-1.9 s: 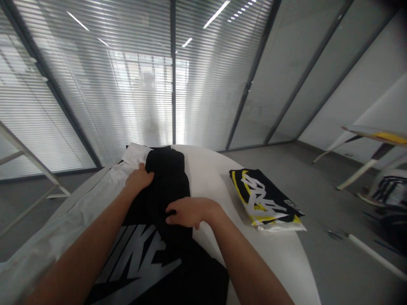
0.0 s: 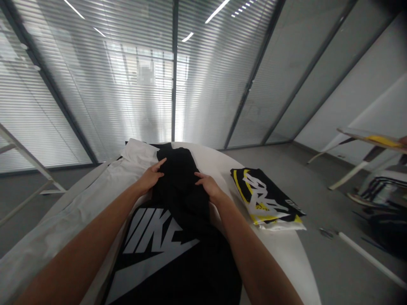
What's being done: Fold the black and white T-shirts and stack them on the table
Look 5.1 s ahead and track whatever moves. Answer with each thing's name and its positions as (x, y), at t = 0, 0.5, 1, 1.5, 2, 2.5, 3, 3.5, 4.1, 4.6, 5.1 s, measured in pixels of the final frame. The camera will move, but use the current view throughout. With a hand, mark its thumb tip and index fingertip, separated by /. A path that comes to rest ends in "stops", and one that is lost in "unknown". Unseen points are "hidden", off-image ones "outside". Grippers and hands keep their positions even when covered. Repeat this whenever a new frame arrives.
black Nike T-shirt: (177, 230) (189, 228) (188, 226) (188, 224) (191, 222) (192, 234) (190, 244) (190, 248) (188, 250) (185, 253) (184, 254)
left hand: (166, 174)/(166, 158) (180, 180)/(181, 173) (169, 178)/(174, 170) (171, 179)/(177, 175) (175, 186)/(181, 175) (177, 223)/(188, 213) (184, 237)/(187, 205) (192, 269)/(196, 227) (167, 226)/(175, 213) (148, 274)/(178, 264) (124, 302)/outside
right hand: (196, 184)/(194, 172) (216, 180)/(211, 172) (212, 176)/(210, 167) (212, 189)/(209, 188) (209, 189)/(209, 180) (206, 229)/(206, 208) (194, 218)/(191, 205) (198, 231)/(191, 210) (214, 295)/(198, 248) outside/(205, 274) outside

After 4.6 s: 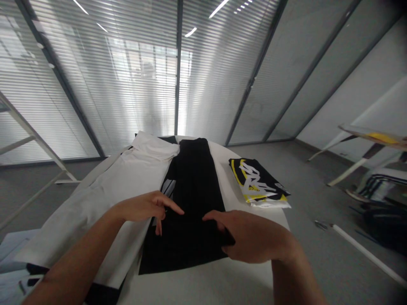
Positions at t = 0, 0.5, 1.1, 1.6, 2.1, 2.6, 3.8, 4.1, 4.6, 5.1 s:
black Nike T-shirt: (190, 208) (190, 209) (190, 210) (188, 210) (189, 211) (188, 216) (197, 236) stops
left hand: (164, 219)/(185, 215) (148, 236)/(171, 246) (141, 241)/(157, 256) (176, 204)/(179, 195) (171, 193)/(170, 182) (167, 199)/(169, 188) (181, 178)/(179, 180) (178, 184)/(181, 181) (179, 175)/(176, 169) (183, 171)/(180, 172)
right hand: (229, 247)/(205, 222) (227, 246)/(208, 241) (214, 236)/(222, 234) (215, 262)/(222, 259) (209, 194)/(212, 199) (213, 196)/(212, 189) (212, 184)/(209, 176) (210, 186)/(209, 180) (213, 183)/(215, 172) (215, 179)/(213, 170)

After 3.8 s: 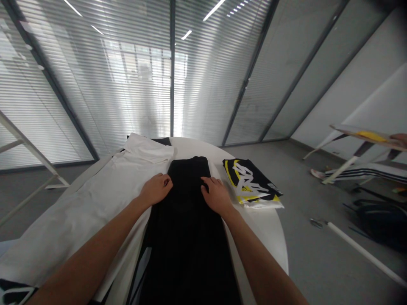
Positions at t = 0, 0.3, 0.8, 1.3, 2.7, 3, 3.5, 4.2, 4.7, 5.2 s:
left hand: (172, 181)/(171, 183) (170, 188)/(174, 184) (171, 177)/(169, 171) (175, 174)/(172, 175) (177, 176)/(179, 170) (176, 175)/(178, 168) (173, 171)/(172, 166) (169, 179)/(171, 181) (170, 187)/(178, 190) (170, 190)/(180, 179)
right hand: (204, 186)/(202, 178) (202, 188)/(202, 182) (206, 185)/(208, 174) (208, 181)/(206, 172) (214, 174)/(214, 176) (214, 174)/(216, 172) (217, 176)/(219, 173) (215, 183)/(217, 180) (204, 202)/(198, 188) (203, 189)/(204, 189)

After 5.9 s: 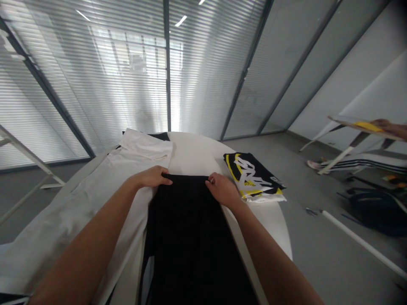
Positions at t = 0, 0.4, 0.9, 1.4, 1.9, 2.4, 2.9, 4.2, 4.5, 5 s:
black Nike T-shirt: (192, 243) (191, 243) (191, 241) (192, 234) (192, 233) (190, 232) (189, 236) (186, 222) (187, 221) (182, 199)
left hand: (172, 183)/(168, 183) (170, 178)/(161, 182) (168, 179)/(164, 178) (172, 168)/(169, 164) (169, 164)/(168, 161) (168, 166)/(168, 160) (158, 191)/(167, 186) (167, 170)/(161, 165) (173, 175)/(165, 178) (165, 161)/(163, 161)
right hand: (208, 181)/(210, 181) (207, 182)/(210, 180) (208, 181)/(208, 179) (215, 169)/(216, 167) (214, 169)/(216, 167) (216, 171)/(218, 169) (219, 183)/(218, 180) (202, 183)/(201, 173) (206, 182)/(208, 174) (202, 185)/(202, 172)

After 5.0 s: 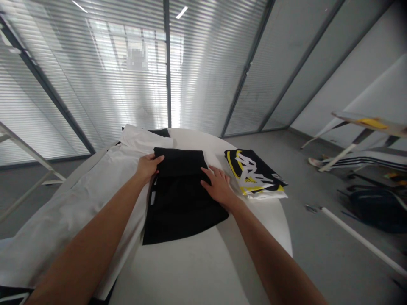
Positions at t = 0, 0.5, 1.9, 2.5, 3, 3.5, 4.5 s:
black Nike T-shirt: (182, 195) (184, 191) (183, 192) (185, 197) (187, 205) (187, 215) (187, 201)
left hand: (166, 156)/(163, 157) (167, 162)/(168, 150) (173, 168)/(173, 161) (168, 164)/(162, 153) (172, 166)/(170, 162) (174, 167)/(169, 169) (171, 157)/(172, 155)
right hand: (203, 181)/(203, 168) (200, 180)/(205, 168) (211, 187)/(215, 194) (207, 174)/(210, 179) (213, 174)/(213, 165) (214, 172)/(215, 166) (220, 173)/(216, 164)

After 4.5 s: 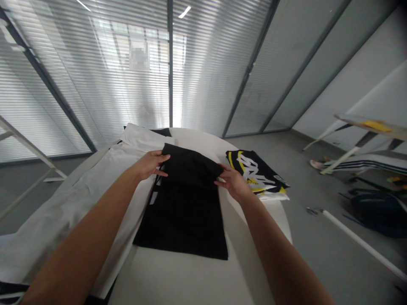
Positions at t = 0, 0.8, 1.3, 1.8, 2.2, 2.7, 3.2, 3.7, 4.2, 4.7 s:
black Nike T-shirt: (188, 202) (189, 183) (190, 186) (189, 186) (193, 187) (191, 187) (191, 187) (188, 188) (187, 192) (198, 207)
left hand: (173, 157)/(173, 156) (167, 158)/(168, 151) (162, 173)/(163, 177) (191, 177)/(190, 164) (191, 179)/(188, 167) (187, 178)/(185, 167) (176, 184)/(176, 170) (174, 183)/(175, 171) (159, 168)/(165, 169) (157, 168)/(162, 170)
right hand: (221, 174)/(217, 165) (222, 169)/(223, 165) (224, 177)/(221, 178) (197, 183)/(195, 171) (202, 179)/(206, 168) (203, 178)/(206, 168) (202, 179)/(206, 169) (199, 179)/(204, 164) (189, 178)/(191, 168) (200, 183)/(202, 184)

